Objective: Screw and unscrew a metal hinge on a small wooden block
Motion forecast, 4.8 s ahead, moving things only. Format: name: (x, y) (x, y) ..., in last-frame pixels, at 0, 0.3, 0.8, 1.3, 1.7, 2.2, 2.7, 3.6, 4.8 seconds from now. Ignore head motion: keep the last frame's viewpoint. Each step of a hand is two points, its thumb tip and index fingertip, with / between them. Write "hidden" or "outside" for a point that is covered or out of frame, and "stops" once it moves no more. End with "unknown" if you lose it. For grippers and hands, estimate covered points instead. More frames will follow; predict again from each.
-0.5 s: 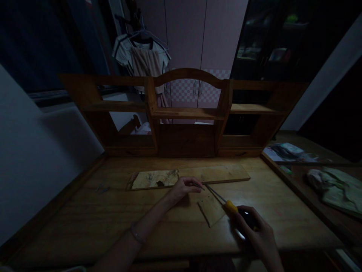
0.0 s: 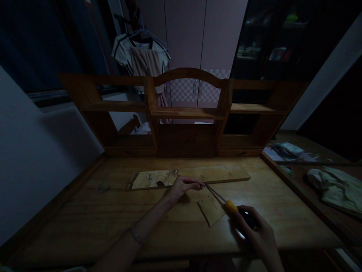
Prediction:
small metal hinge: (202, 185) (202, 186) (202, 187) (201, 185) (203, 185) (202, 184) (201, 182) (196, 186) (189, 181)
left hand: (201, 186)/(203, 184) (202, 188)/(201, 186) (201, 189)/(199, 187) (201, 188)/(197, 186) (202, 189)/(201, 186) (202, 189)/(201, 182) (201, 188)/(201, 180) (197, 177)/(195, 179) (191, 179)/(192, 177)

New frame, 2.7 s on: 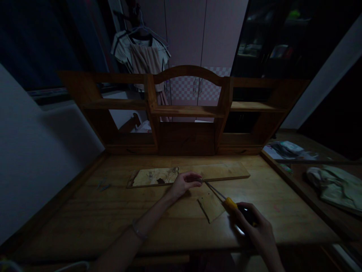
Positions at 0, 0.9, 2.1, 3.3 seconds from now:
yellow and black screwdriver: (231, 204) (232, 204) (233, 204) (97, 206)
small metal hinge: (201, 180) (196, 183) (189, 179) (82, 200)
left hand: (201, 185)/(201, 178) (197, 175)/(195, 177) (191, 176)/(193, 175) (73, 204)/(78, 199)
right hand: (237, 211)/(240, 207) (237, 211)/(239, 207) (239, 213)/(239, 207) (82, 237)/(78, 218)

